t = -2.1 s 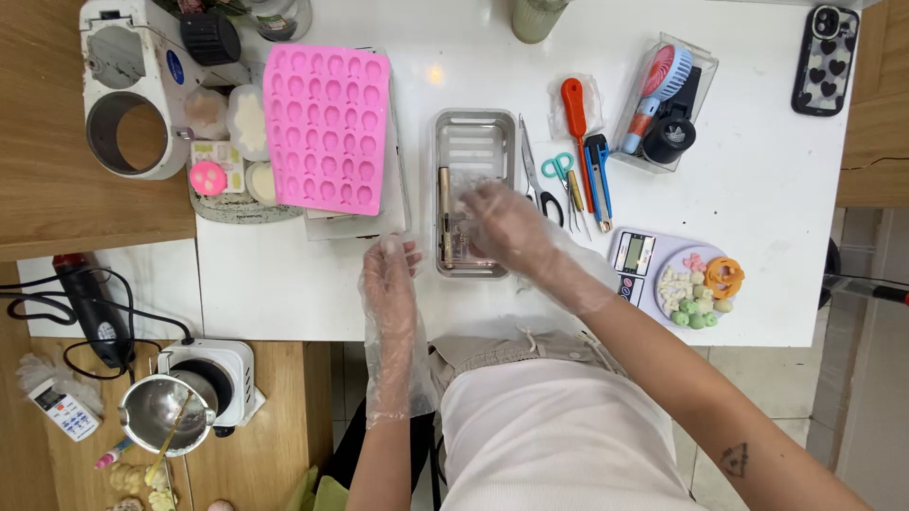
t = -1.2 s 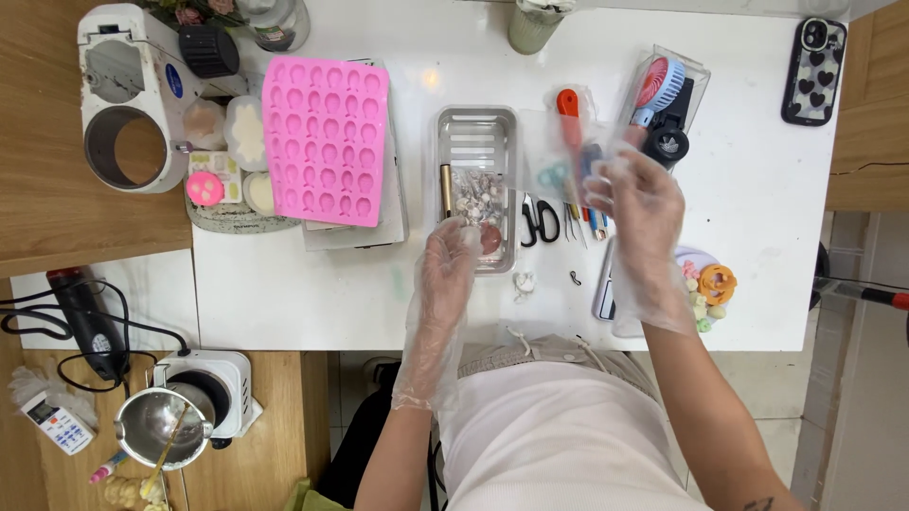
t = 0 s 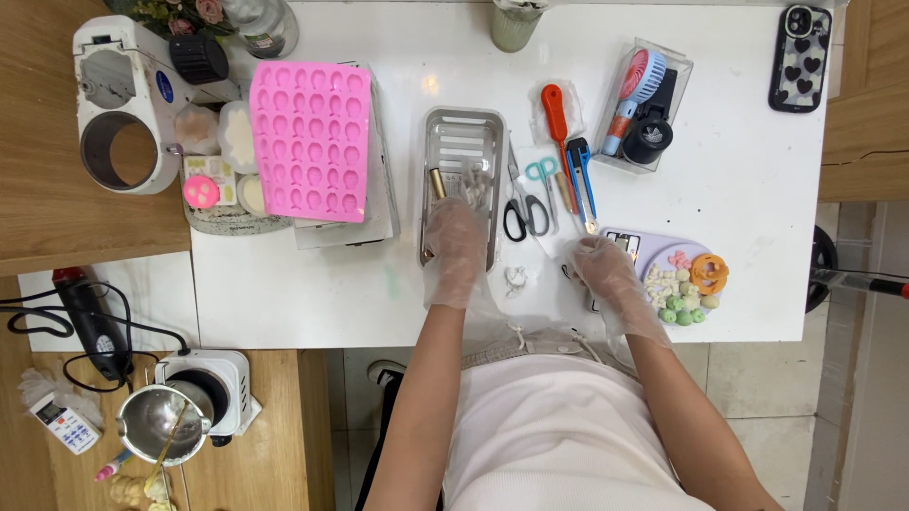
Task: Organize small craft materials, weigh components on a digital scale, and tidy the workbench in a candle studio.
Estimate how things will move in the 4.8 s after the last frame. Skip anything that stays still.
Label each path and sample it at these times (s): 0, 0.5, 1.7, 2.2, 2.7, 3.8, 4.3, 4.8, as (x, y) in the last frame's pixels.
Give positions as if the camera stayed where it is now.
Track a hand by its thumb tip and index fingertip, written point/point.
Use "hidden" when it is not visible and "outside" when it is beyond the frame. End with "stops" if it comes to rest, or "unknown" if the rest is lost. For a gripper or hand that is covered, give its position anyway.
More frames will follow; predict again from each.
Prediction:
gold stick lighter: (439, 192) (439, 192) (415, 191) (330, 241) (292, 260) (407, 247) (403, 271) (394, 236)
clear bag of small shells: (472, 192) (520, 193) (551, 199) (561, 206) (561, 206) (561, 206) (561, 206) (550, 201)
left hand: (475, 208)/(455, 211) (510, 216)/(497, 217) (420, 154)/(434, 171) (350, 184)/(363, 212) (318, 187)/(353, 226) (405, 197)/(404, 205) (380, 239)/(377, 230) (417, 239)/(404, 240)
right hand: (576, 251)/(583, 244) (581, 206)/(562, 206) (548, 195)/(555, 168) (420, 239)/(413, 232) (430, 239)/(428, 228) (623, 224)/(634, 210) (629, 211)/(626, 202) (557, 210)/(586, 185)

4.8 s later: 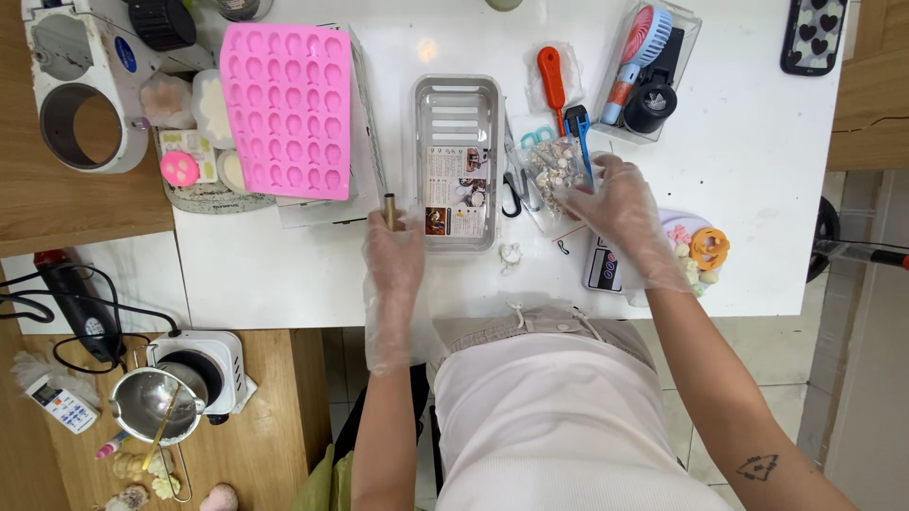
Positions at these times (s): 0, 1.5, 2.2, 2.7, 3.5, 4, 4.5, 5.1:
gray slotted plastic tray: (457, 163) (431, 171) (439, 161) (447, 124) stops
gold stick lighter: (391, 216) (405, 234) (409, 228) (405, 213) (445, 180) (416, 99) (410, 112) (439, 186)
clear bag of small shells: (555, 179) (435, 137) (440, 133) (443, 123) (443, 110) (450, 65) (438, 74) (449, 98)
flat clear plastic pouch: hidden hidden hidden (560, 178) (554, 154) (491, 171) (464, 160) (469, 173)
left hand: (415, 218)/(401, 218) (425, 233)/(407, 249) (422, 225)/(410, 234) (423, 211)/(402, 223) (452, 131)/(452, 137) (432, 51)/(442, 65) (433, 59)/(440, 69) (463, 152)/(460, 143)
right hand: (563, 190)/(595, 163) (442, 190)/(433, 151) (463, 171)/(465, 150) (549, 194)/(608, 171) (565, 182)/(572, 190) (519, 182)/(505, 190) (485, 197)/(489, 196) (482, 211)/(469, 201)

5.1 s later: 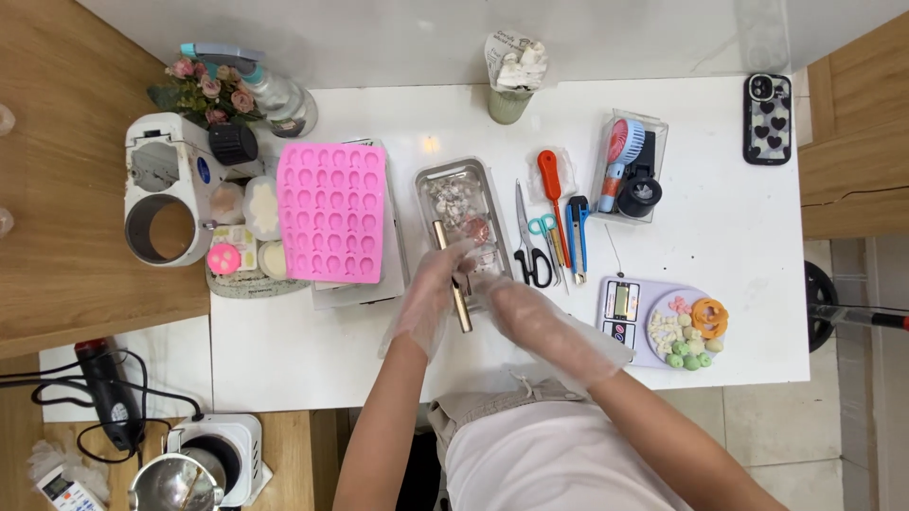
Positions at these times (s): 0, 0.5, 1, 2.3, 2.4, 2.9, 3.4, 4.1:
gold stick lighter: (453, 277) (458, 277) (440, 320) (421, 321) (424, 322) (454, 274) (455, 210) (441, 212)
orange plastic spatula: (551, 186) (551, 186) (543, 176) (437, 214) stops
large black-handled scissors: (527, 243) (527, 243) (527, 243) (519, 234) (519, 234) (539, 247) (504, 241) (487, 245)
left hand: (473, 247)/(470, 239) (471, 243)/(465, 237) (449, 272)/(452, 267) (422, 273)/(429, 269) (425, 274)/(432, 271) (454, 230)/(461, 240) (466, 212)/(447, 195) (462, 227)/(444, 198)
right hand: (494, 299)/(481, 290) (598, 298)/(593, 289) (548, 207)/(555, 206) (542, 279)/(549, 273) (537, 270)/(543, 265) (534, 287)/(550, 280) (509, 283)/(524, 278) (512, 248)/(520, 244)

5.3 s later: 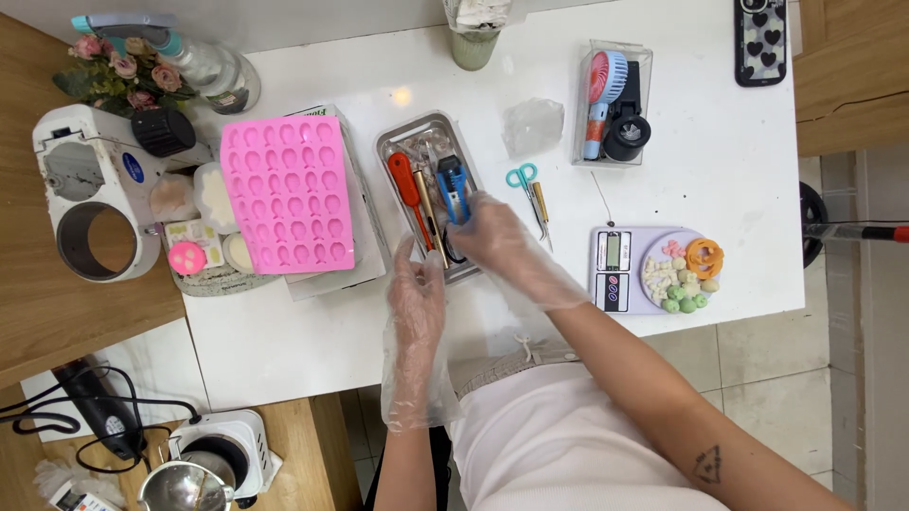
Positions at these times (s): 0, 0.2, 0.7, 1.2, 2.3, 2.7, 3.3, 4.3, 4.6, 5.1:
black handheld fan: (626, 122) (626, 122) (626, 122) (643, 96) (645, 106) (634, 101) (682, 140) (421, 187) stops
pink and blue handheld fan: (602, 94) (602, 94) (602, 94) (602, 94) (602, 94) (602, 94) (602, 94) (615, 88) (612, 76) (663, 39)
left hand: (437, 260)/(408, 237) (432, 269)/(408, 242) (436, 276)/(411, 246) (440, 277)/(413, 253) (445, 273)/(417, 249) (452, 261)/(423, 240) (481, 253)/(460, 219) (442, 230)/(402, 207) (443, 237)/(401, 206) (455, 225)/(399, 196)
right hand: (458, 233)/(469, 222) (461, 231)/(473, 221) (620, 161)/(642, 149) (609, 141)/(655, 113) (601, 161)/(630, 132) (602, 139)/(647, 107) (691, 144)/(702, 127) (592, 100)/(624, 107) (587, 101)/(624, 97) (638, 81)/(663, 73)

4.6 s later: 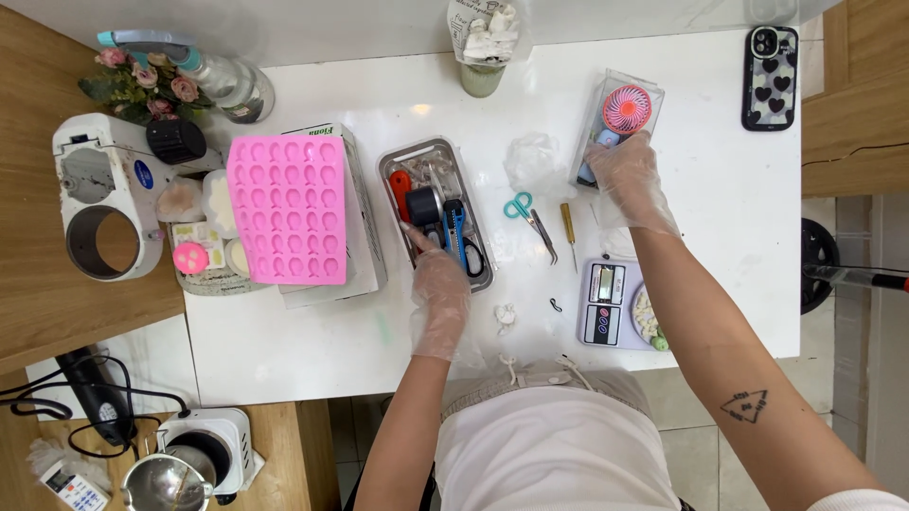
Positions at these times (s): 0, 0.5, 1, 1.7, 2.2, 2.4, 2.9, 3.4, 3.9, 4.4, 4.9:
black handheld fan: (425, 216) (423, 215) (421, 192) (431, 188) (427, 201) stops
pink and blue handheld fan: (618, 124) (669, 96) (471, 268) (490, 240) stops
small teal scissors: (523, 210) (523, 210) (523, 210) (523, 210) (517, 210) (509, 212) (553, 279) (634, 145) (631, 103) stops
metal tweezers: (544, 237) (544, 237) hidden hidden (539, 234) (528, 227) (574, 268) (647, 119) (658, 110) (650, 138) (623, 150)
left hand: (441, 262)/(402, 229) (452, 254)/(399, 223) (440, 231)/(378, 186) (443, 189)/(437, 157) (489, 208)/(481, 182) (492, 235)/(482, 208) (528, 256)/(520, 230) (555, 256)/(547, 230) (560, 260)/(553, 233) (541, 275)/(533, 249) (525, 285)/(517, 260)
right hand: (591, 146)/(629, 144) (642, 133)/(668, 126) (502, 239)/(487, 229) (543, 224)/(539, 211) (534, 242)/(553, 236) (531, 232)/(537, 233) (592, 272)/(594, 271) (664, 118)/(668, 116) (649, 113)/(653, 116) (648, 133)/(650, 134) (642, 157)/(644, 158)

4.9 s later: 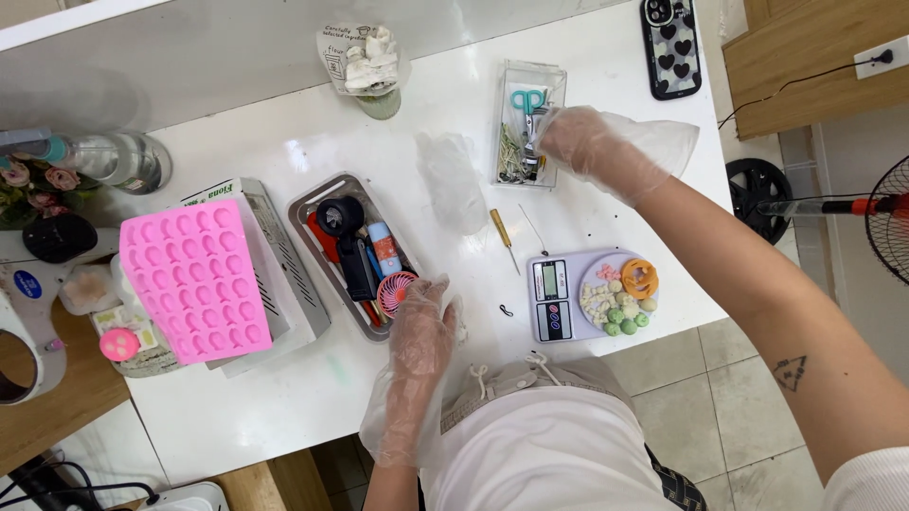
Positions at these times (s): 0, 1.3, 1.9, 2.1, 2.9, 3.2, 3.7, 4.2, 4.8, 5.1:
small teal scissors: (527, 106) (527, 106) (527, 106) (527, 106) (527, 106) (527, 106) (527, 106) (527, 106) (524, 108) (519, 124)
wooden-handled awl: (503, 234) (538, 113) (514, 123) (514, 123) (514, 123) (514, 123) (514, 123) (514, 123) (517, 132) (528, 150)
long thin needle with black head: (533, 229) (533, 229) (517, 227) (515, 220) (526, 159) hidden hidden hidden hidden hidden
small black clip: (506, 309) (506, 309) (506, 309) (506, 309) (506, 309) (498, 303) (505, 284) (524, 101) hidden hidden
clear rectangular plastic box: (528, 124) (528, 124) (528, 124) (528, 124) (528, 124) (528, 124) (528, 124) (528, 124) (524, 127) (535, 143)
left hand: (453, 303)/(441, 279) (451, 309)/(440, 281) (450, 309)/(438, 284) (450, 309)/(438, 283) (443, 314)/(431, 289) (442, 310)/(430, 287) (443, 314)/(430, 289) (451, 316)/(441, 288) (453, 310)/(443, 285) (444, 318)/(434, 300)
right hand: (557, 147)/(561, 146) (538, 123)/(551, 129) (539, 245)/(546, 248) (545, 243)/(548, 247) (531, 182)/(536, 180) (504, 305)/(511, 287) (502, 286)/(508, 290) (524, 95)/(529, 89) (540, 174)/(550, 163) (585, 165)/(602, 146)

